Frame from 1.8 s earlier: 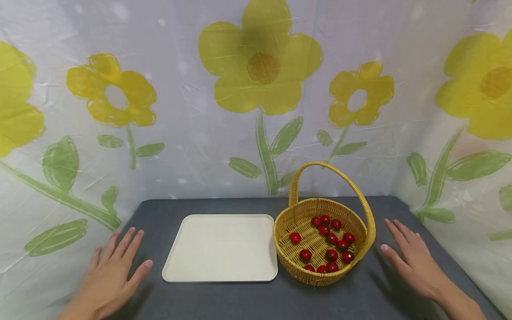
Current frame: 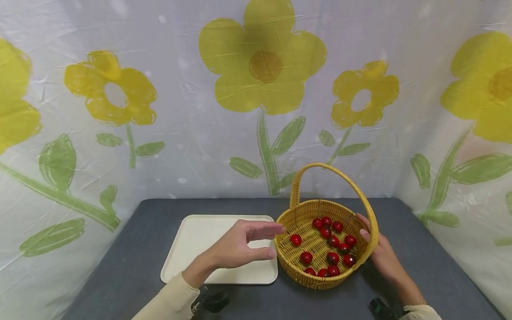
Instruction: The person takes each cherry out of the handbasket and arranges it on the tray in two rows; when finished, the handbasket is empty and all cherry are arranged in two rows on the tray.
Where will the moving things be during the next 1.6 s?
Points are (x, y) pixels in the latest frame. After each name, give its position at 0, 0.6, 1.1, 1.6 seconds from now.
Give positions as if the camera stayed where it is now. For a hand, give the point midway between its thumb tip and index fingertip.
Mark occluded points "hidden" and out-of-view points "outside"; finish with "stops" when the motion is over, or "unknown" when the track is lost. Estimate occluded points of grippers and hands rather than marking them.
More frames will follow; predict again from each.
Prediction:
left hand: (274, 237) (301, 243) (304, 251) (307, 256)

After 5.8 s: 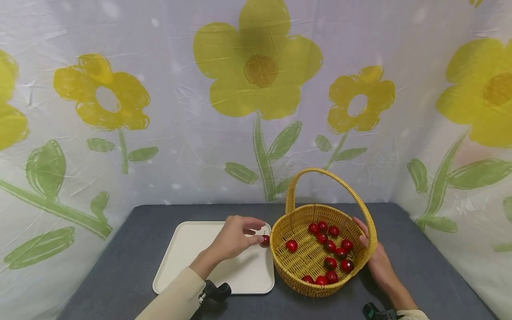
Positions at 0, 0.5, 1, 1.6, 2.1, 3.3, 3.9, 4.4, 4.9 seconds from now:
red cherry: (321, 281) (321, 281) (321, 281) (321, 281) (327, 279) (310, 256) (253, 215) (249, 225) (251, 236)
left hand: (258, 231) (278, 241) (310, 268) (313, 278) (320, 279) (304, 254) (248, 217) (245, 225) (246, 236)

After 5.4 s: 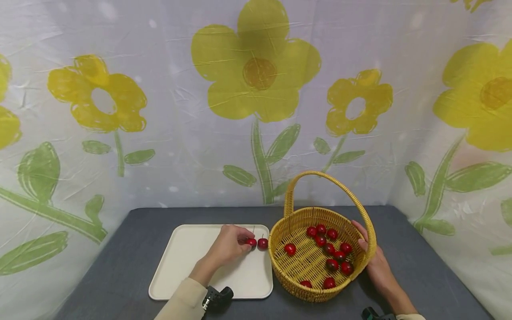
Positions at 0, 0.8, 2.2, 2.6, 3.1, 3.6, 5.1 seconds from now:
red cherry: (329, 284) (329, 284) (329, 284) (329, 284) (332, 282) (334, 258) (223, 231)
left hand: (247, 242) (245, 235) (326, 271) (325, 279) (326, 281) (330, 255) (221, 230)

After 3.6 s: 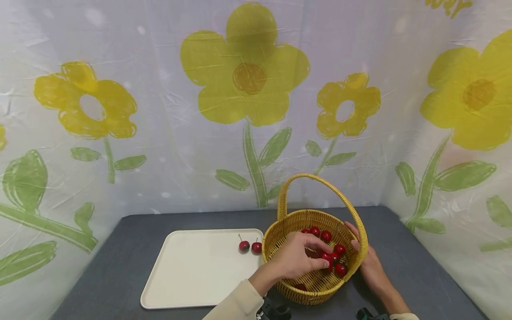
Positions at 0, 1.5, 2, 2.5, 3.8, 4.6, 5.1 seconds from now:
red cherry: (326, 260) (216, 236) (225, 239) (232, 245) stops
left hand: (323, 257) (214, 235) (222, 237) (230, 243) (232, 243) (231, 246) (231, 241)

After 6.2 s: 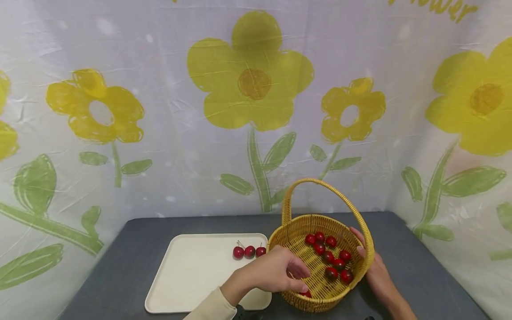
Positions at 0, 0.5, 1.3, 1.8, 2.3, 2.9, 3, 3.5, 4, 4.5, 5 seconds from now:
red cherry: (306, 293) (306, 293) (316, 293) (319, 283) (320, 279) (298, 282) (288, 278) (238, 265) (212, 250) (226, 233) (225, 241)
left hand: (302, 280) (300, 291) (311, 292) (316, 282) (315, 276) (291, 277) (282, 274) (234, 264) (208, 248) (221, 232) (222, 238)

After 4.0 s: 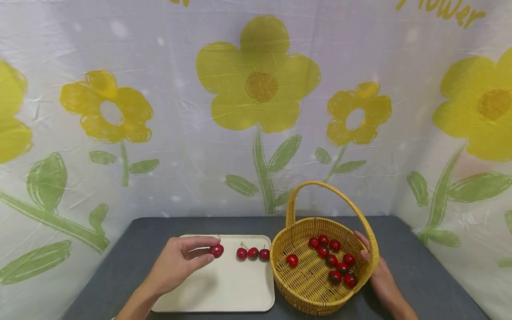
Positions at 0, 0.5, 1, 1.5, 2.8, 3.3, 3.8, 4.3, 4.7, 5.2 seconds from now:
red cherry: (217, 250) (231, 233) (229, 241) (228, 248) (230, 253) stops
left hand: (213, 248) (225, 233) (225, 239) (225, 248) (225, 245) (245, 237) (307, 257) (335, 265) (329, 275) (338, 286)

